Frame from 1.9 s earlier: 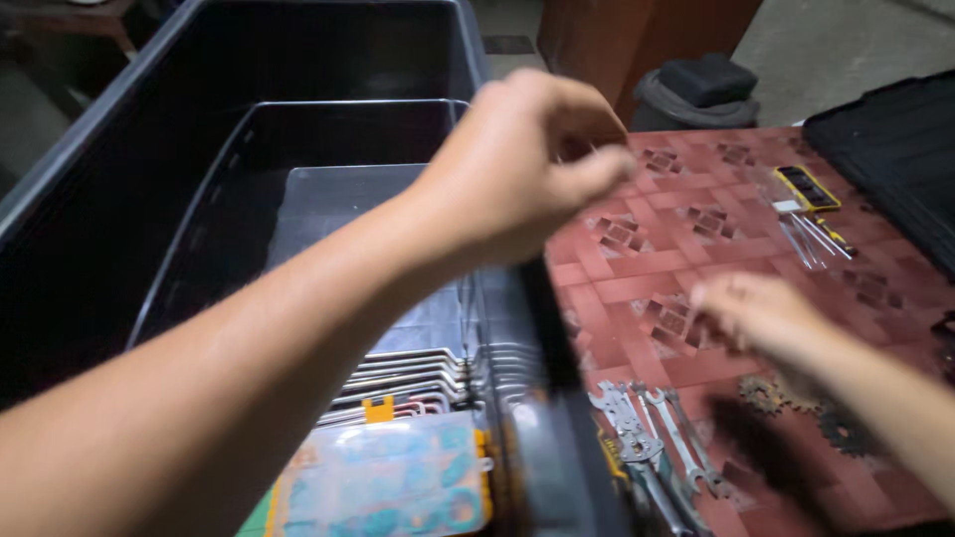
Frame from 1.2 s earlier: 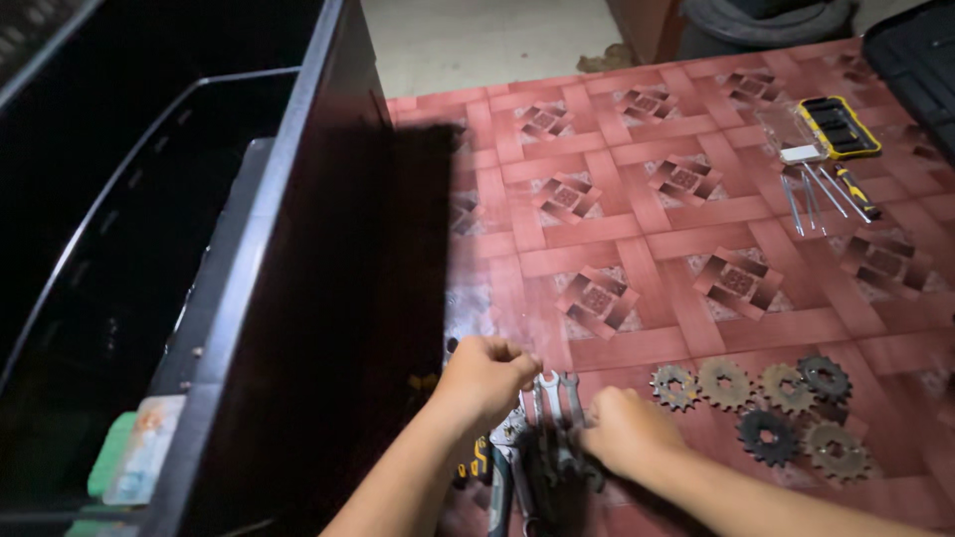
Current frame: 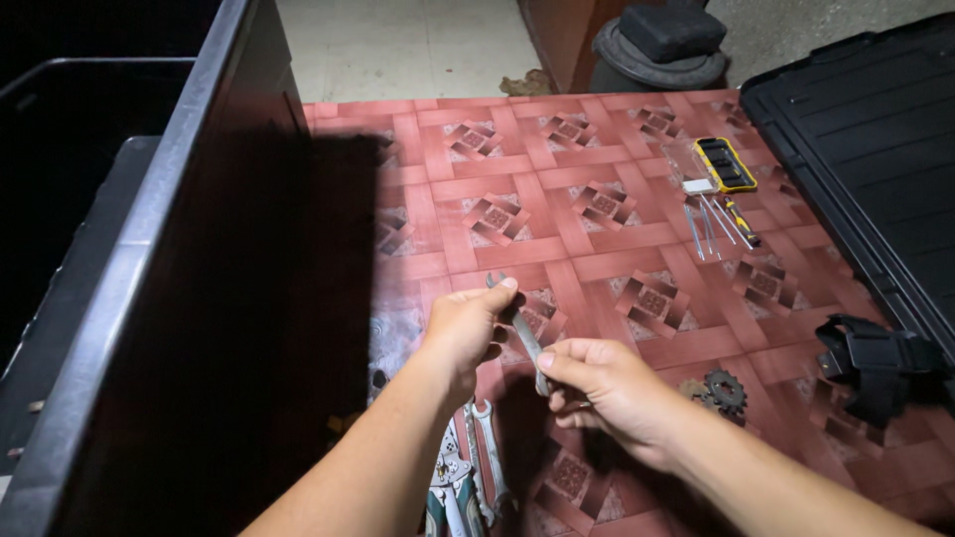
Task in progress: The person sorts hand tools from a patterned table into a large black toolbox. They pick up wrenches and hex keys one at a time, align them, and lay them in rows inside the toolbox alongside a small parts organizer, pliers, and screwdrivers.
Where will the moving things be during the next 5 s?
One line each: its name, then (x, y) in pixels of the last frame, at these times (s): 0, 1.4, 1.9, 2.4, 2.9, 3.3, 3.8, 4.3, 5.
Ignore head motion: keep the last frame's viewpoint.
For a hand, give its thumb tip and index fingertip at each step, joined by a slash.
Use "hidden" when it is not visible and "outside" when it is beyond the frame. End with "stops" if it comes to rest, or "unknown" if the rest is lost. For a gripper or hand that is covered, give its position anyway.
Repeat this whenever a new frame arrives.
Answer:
dull gray open-end wrench: (524, 333) (564, 324) (564, 279) (547, 265) (544, 262) (549, 268) stops
wide-jawed silver open-end wrench: (494, 462) (494, 462) (494, 462) (494, 462) (494, 462) (494, 462) (497, 461) (516, 457) (519, 347)
left hand: (511, 283)/(519, 305) (532, 346)/(537, 358) (489, 379)/(494, 394) (465, 381)/(474, 389) (448, 377)/(456, 385) (437, 390)/(447, 396) (451, 398)/(459, 404) (469, 402)/(473, 416) (503, 314)/(511, 321)
right hand: (542, 358)/(541, 375) (591, 319)/(587, 326) (563, 270)/(562, 278) (544, 260)/(551, 265) (541, 254)/(551, 257) (480, 408)/(499, 402) (498, 470)/(525, 466) (514, 461)/(530, 469) (533, 350)/(514, 366)

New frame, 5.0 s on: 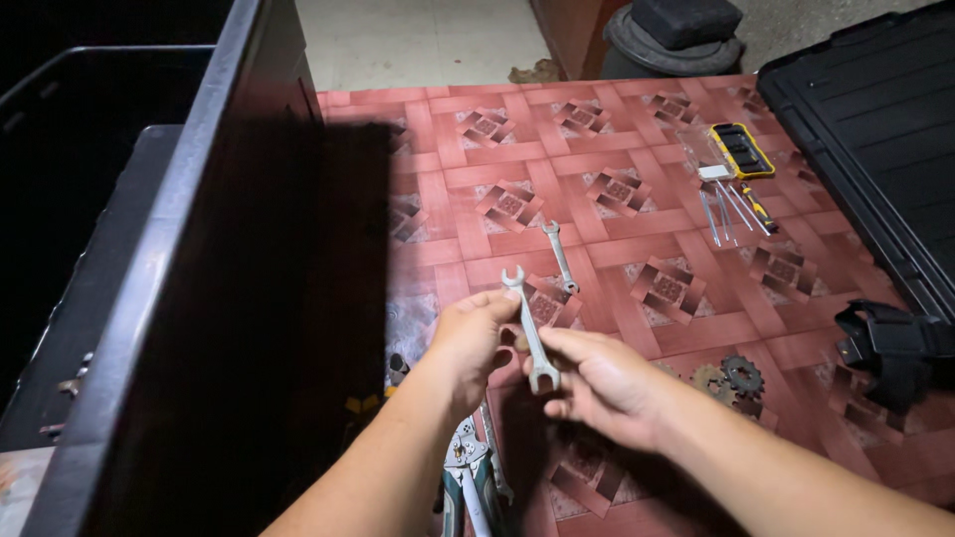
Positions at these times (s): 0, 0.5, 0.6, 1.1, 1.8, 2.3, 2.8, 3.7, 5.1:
wide-jawed silver open-end wrench: (530, 330) (541, 324) (540, 323) (544, 280) (545, 258) (543, 258) stops
slim steel open-end wrench: (492, 447) (492, 447) (492, 447) (492, 447) (492, 447) (492, 447) (492, 447) (541, 434) (529, 376)
left hand: (514, 298)/(521, 305) (530, 304)/(538, 310) (531, 304)/(536, 309) (512, 310)/(516, 310) (495, 302)/(500, 303) (480, 320)/(483, 323) (445, 361)/(445, 366) (468, 417)/(459, 410) (510, 329)/(513, 342)
right hand: (544, 332)/(525, 348) (549, 331)/(546, 341) (550, 334)/(544, 342) (550, 296)/(549, 306) (548, 279)/(561, 282) (545, 279)/(559, 280) (493, 394)/(490, 366) (509, 400)/(526, 387) (527, 362)/(519, 373)

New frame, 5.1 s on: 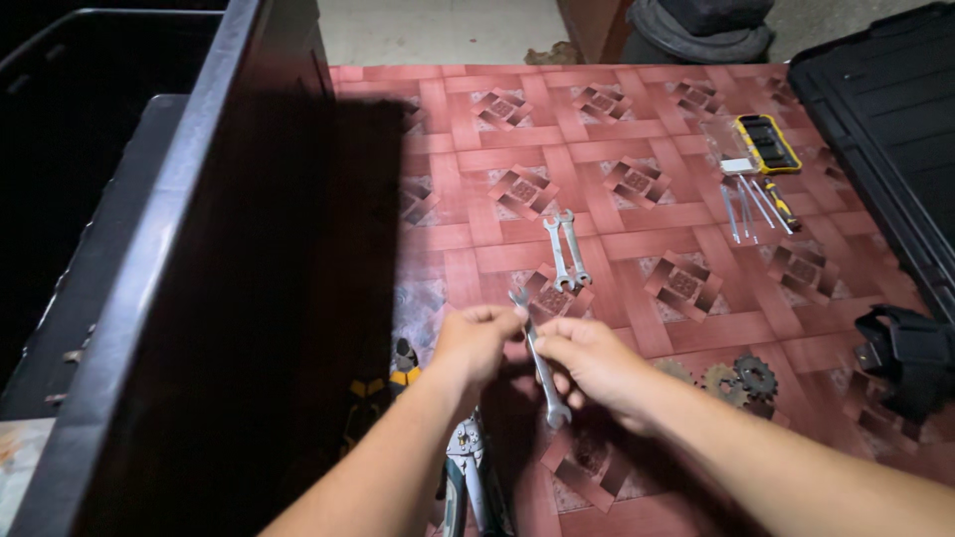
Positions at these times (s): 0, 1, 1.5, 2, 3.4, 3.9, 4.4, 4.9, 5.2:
slim steel open-end wrench: (539, 359) (527, 310) (541, 296) (561, 292) (546, 256) stops
left hand: (522, 310)/(525, 324) (514, 262)/(517, 276) (490, 260)/(503, 272) (555, 328)/(560, 334) (558, 286)/(531, 289) (558, 281)/(546, 271) (485, 305)/(479, 306) (458, 359)/(448, 350) (452, 363)/(442, 354)
right hand: (538, 345)/(529, 356) (549, 338)/(536, 354) (579, 314)/(578, 318) (569, 251)/(567, 236) (580, 290)/(575, 260) (579, 293)/(574, 255) (532, 349)/(525, 319) (479, 374)/(466, 339) (481, 370)/(479, 341)

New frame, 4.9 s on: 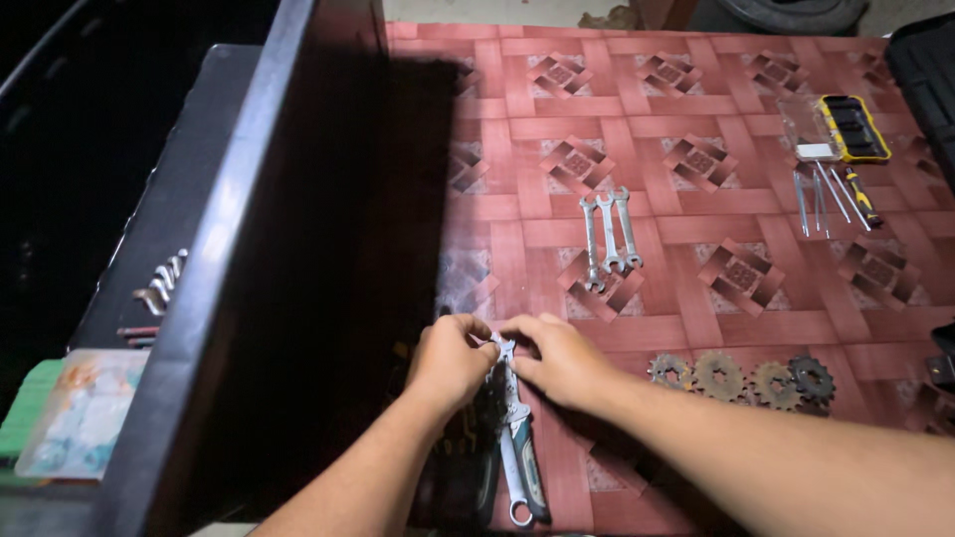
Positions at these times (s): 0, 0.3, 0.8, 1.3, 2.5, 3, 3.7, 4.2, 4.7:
small shiny open-end wrench: (509, 373) (515, 374) (537, 374) (558, 380) (568, 359) (576, 270) (567, 255) stops
left hand: (494, 349)/(484, 339) (488, 352)/(478, 343) (502, 351)/(491, 337) (496, 350)/(490, 346) (554, 335)/(553, 350) (578, 277)/(576, 285) (557, 250)/(544, 246) (563, 259)/(553, 268) (550, 305)/(551, 313)
right hand: (513, 365)/(502, 329) (516, 362)/(515, 332) (526, 359)/(553, 325) (545, 363)/(569, 353) (573, 366)/(573, 386) (583, 308)/(581, 325) (620, 279)/(615, 287) (650, 274)/(649, 279) (576, 276)/(591, 283)

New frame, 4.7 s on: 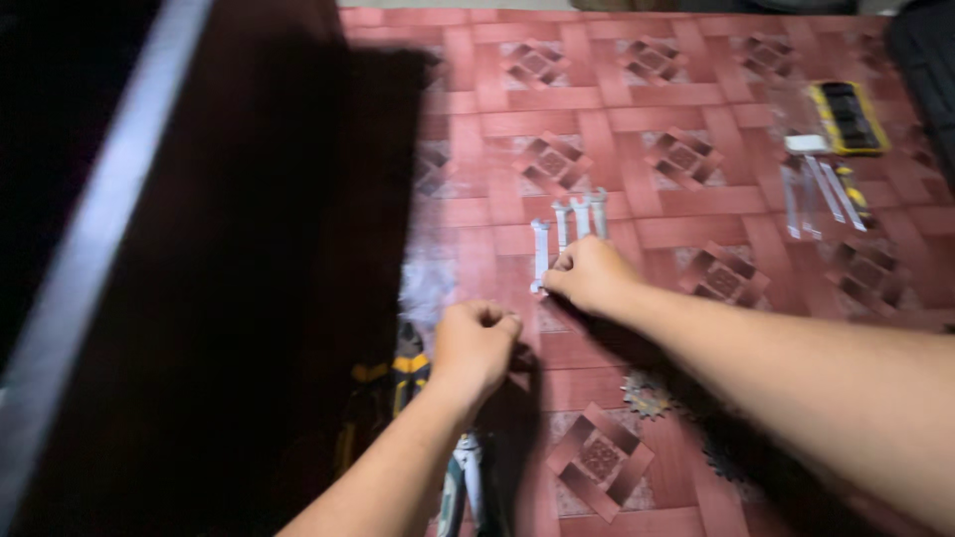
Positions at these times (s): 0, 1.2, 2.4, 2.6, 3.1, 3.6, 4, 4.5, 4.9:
dull gray open-end wrench: (600, 224) (600, 224) (600, 224) (600, 224) (600, 231) (581, 201) (536, 205) (454, 140) outside
left hand: (517, 318)/(519, 326) (459, 319)/(458, 326) (476, 315)/(471, 320) (472, 316)/(468, 321) (483, 310)/(476, 322) (504, 265)/(507, 283) (492, 198)/(493, 209) (390, 144)/(380, 175) outside
right hand: (550, 280)/(566, 287) (548, 254)/(567, 264) (534, 265)/(555, 270) (580, 246)/(596, 242) (593, 257)/(621, 257) (595, 227)/(593, 231) (595, 218)/(586, 219) (556, 138)/(543, 138) outside

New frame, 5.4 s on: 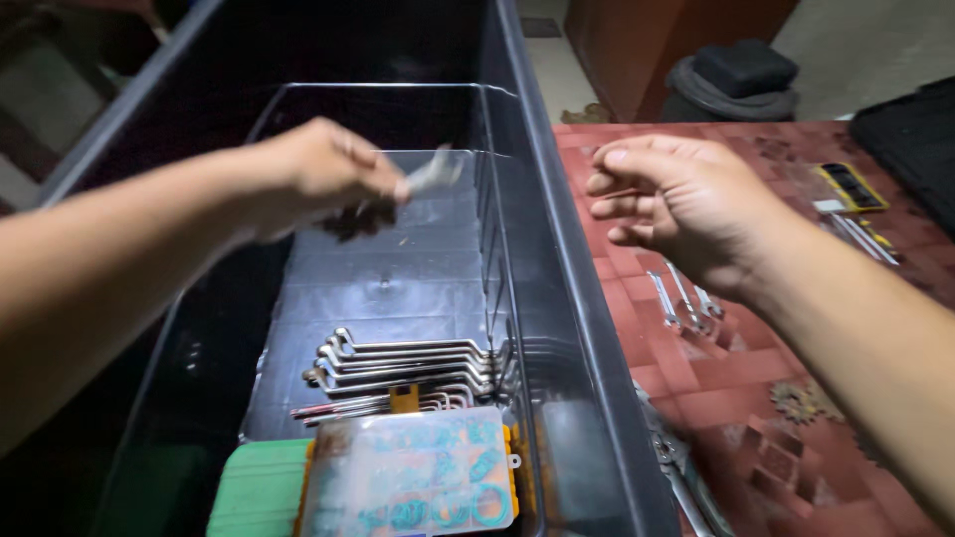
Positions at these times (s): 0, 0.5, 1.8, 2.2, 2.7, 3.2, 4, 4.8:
dull gray open-end wrench: (400, 186) (427, 308) (448, 320) (451, 322) (458, 324) (471, 323) hidden hidden
wide-jawed silver open-end wrench: (700, 294) (700, 294) (700, 294) (700, 294) (700, 294) (700, 294) (704, 290) (740, 263)
left hand: (405, 188)/(405, 202) (431, 306)/(432, 306) (443, 322)/(451, 315) (443, 324)/(450, 316) (448, 327)/(451, 319) (494, 174)/(486, 179) (710, 246)/(693, 236) (731, 215)/(709, 225)
right hand: (613, 152)/(603, 164) (604, 181)/(590, 192) (636, 250)/(629, 258) (648, 251)/(640, 258) (697, 260)/(687, 270) (747, 291)/(740, 298) (708, 313)/(722, 321) (745, 286)/(742, 290)

